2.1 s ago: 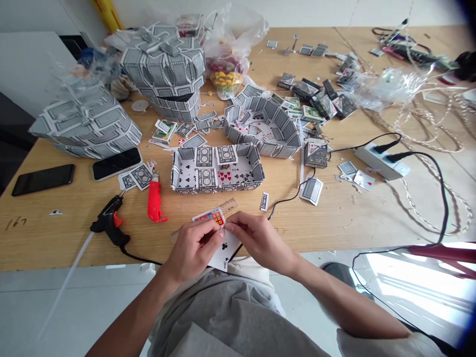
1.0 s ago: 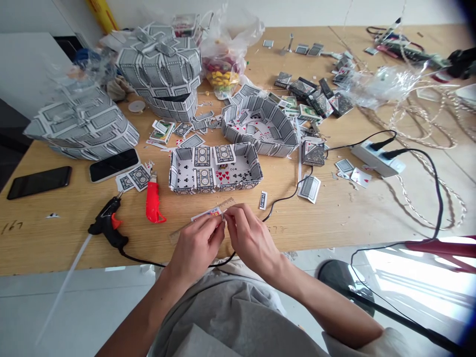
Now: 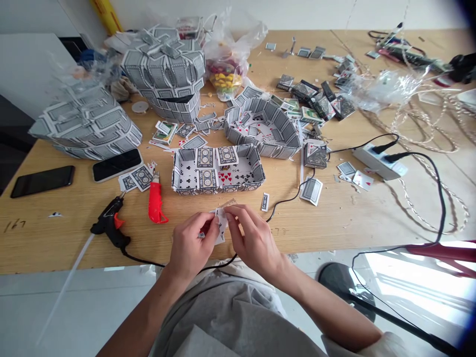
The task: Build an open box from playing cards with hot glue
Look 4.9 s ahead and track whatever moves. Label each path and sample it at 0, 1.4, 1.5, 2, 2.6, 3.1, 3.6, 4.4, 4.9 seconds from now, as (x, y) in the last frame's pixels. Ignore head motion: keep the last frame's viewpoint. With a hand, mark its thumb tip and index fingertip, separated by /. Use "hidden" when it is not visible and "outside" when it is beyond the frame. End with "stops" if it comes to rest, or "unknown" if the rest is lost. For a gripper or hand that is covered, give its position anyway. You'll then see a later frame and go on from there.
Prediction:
ace of clubs playing card: (219, 226) (218, 225) (218, 225) (219, 223) (218, 224) (217, 227) (221, 259) (231, 272) (231, 273)
left hand: (217, 219)/(219, 224) (212, 216)/(215, 220) (212, 216)/(215, 221) (213, 216)/(216, 219) (213, 218)/(216, 221) (205, 216)/(207, 224) (225, 237)/(215, 249) (223, 248)/(215, 263) (226, 249)/(215, 264)
right hand: (230, 217)/(221, 213) (225, 211)/(222, 215) (225, 211)/(223, 215) (223, 212)/(221, 209) (225, 212)/(224, 217) (250, 194)/(251, 201) (220, 238)/(233, 251) (225, 245)/(242, 258) (223, 244)/(239, 258)

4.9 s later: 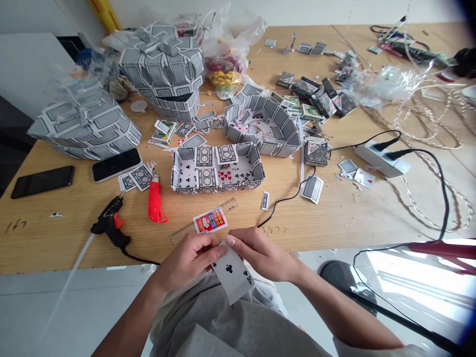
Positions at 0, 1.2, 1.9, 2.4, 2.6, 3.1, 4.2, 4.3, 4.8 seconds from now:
ace of clubs playing card: (231, 272) (229, 267) (233, 265) (231, 268) (232, 268) (232, 267) (234, 263) stops
left hand: (226, 248)/(215, 263) (227, 240)/(214, 258) (221, 248)/(224, 256) (221, 248)/(214, 263) (219, 250)/(217, 261) (217, 251)/(219, 260) (223, 240)/(211, 258) (224, 243)/(213, 259) (221, 248)/(219, 262)
right hand: (223, 243)/(239, 257) (225, 241)/(242, 256) (226, 238)/(239, 253) (226, 243)/(239, 257) (226, 244)/(239, 258) (227, 243)/(238, 257) (221, 252)/(245, 260) (222, 253)/(245, 261) (226, 253)/(248, 259)

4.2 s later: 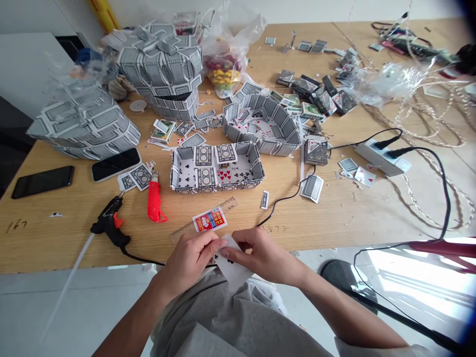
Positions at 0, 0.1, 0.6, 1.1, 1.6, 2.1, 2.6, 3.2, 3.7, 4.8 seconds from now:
ace of clubs playing card: (233, 263) (234, 264) (236, 263) (237, 270) (245, 256) (286, 179) (283, 175) stops
queen of diamonds playing card: (205, 177) (205, 177) (205, 177) (205, 177) (205, 177) (205, 177) (206, 177) (208, 191) (210, 193) (209, 186)
left hand: (222, 240)/(210, 257) (223, 242)/(212, 259) (220, 247)/(218, 261) (223, 251)/(211, 266) (204, 245)/(203, 260) (182, 236)/(185, 237) (202, 175)/(193, 161) (198, 194)/(208, 194) (195, 195)/(210, 191) (208, 221)/(207, 216)
right hand: (220, 251)/(244, 259) (221, 252)/(244, 260) (225, 252)/(247, 259) (225, 263)/(247, 263) (236, 247)/(257, 252) (284, 172)/(283, 160) (222, 189)/(220, 181) (227, 186)/(214, 186) (215, 181)/(212, 190) (222, 180)/(210, 186)

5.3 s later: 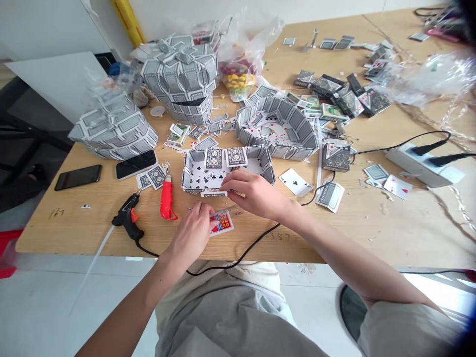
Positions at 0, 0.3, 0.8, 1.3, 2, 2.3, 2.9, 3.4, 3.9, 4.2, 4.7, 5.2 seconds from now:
queen of diamonds playing card: (214, 194) (214, 195) (216, 201) (217, 200) (216, 200) (216, 201) (215, 197) (234, 183) (233, 230) (219, 243) (217, 250) (216, 252)
clear plastic ruler: (211, 219) (208, 217) (101, 177) (175, 171) (194, 184) (197, 188) (196, 171) (177, 197) (207, 233) (208, 224) stops
left hand: (211, 220)/(212, 217) (208, 226)/(216, 224) (146, 184)/(137, 178) (191, 176)/(189, 173) (213, 187)/(217, 188) (215, 187)/(221, 189) (217, 181)/(221, 185) (194, 213)/(190, 223) (206, 237)/(205, 245) (208, 226)/(220, 231) (220, 236)/(220, 246) (219, 238)/(218, 250)
right hand: (226, 191)/(219, 193) (226, 191)/(219, 194) (226, 197)/(220, 199) (226, 196)/(222, 198) (227, 195)/(223, 198) (228, 196)/(222, 198) (227, 195)/(220, 196) (238, 187)/(229, 188) (250, 217)/(240, 226) (237, 231)/(225, 239) (228, 238)/(221, 237) (230, 237)/(222, 240)

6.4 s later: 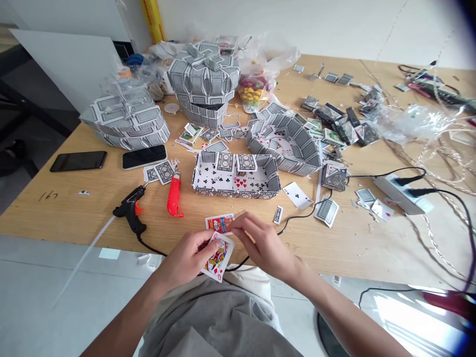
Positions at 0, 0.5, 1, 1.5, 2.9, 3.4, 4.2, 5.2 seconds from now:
queen of diamonds playing card: (217, 256) (218, 261) (216, 255) (238, 245) (292, 186) stops
red face playing card: (225, 162) (225, 162) (225, 162) (225, 162) (225, 157) (227, 147) (223, 138) (247, 219)
left hand: (223, 240)/(219, 254) (223, 244)/(216, 260) (218, 238)/(206, 255) (240, 233)/(230, 248) (220, 156)/(226, 155) (225, 151)/(222, 153) (224, 140)/(220, 141) (243, 219)/(247, 226)
right hand: (236, 231)/(230, 232) (228, 238)/(227, 246) (276, 204)/(276, 207) (244, 233)/(238, 228) (235, 164)/(230, 157) (237, 157)/(230, 156) (237, 156)/(231, 158) (257, 221)/(258, 212)

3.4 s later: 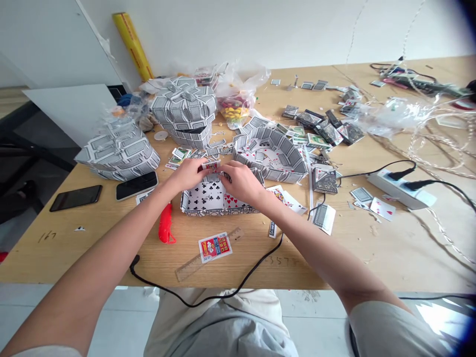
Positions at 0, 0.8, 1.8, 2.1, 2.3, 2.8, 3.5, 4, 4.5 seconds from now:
red face playing card: (211, 167) (206, 159) (234, 240) (236, 255) (232, 277) (234, 281) (231, 274) (230, 275) (228, 281)
left hand: (211, 171)/(208, 172) (208, 161)/(204, 163) (230, 241)/(237, 246) (241, 269)/(244, 246) (236, 259)/(236, 259) (230, 259)/(231, 268) (227, 256)/(228, 263) (227, 257)/(227, 266) (226, 256)/(224, 267)
right hand: (222, 176)/(216, 175) (221, 175)/(216, 177) (241, 242)/(244, 231) (242, 244)/(246, 246) (237, 253)/(238, 259) (242, 256)/(238, 265) (238, 252)/(233, 259) (236, 256)/(238, 265) (237, 260)/(236, 268)

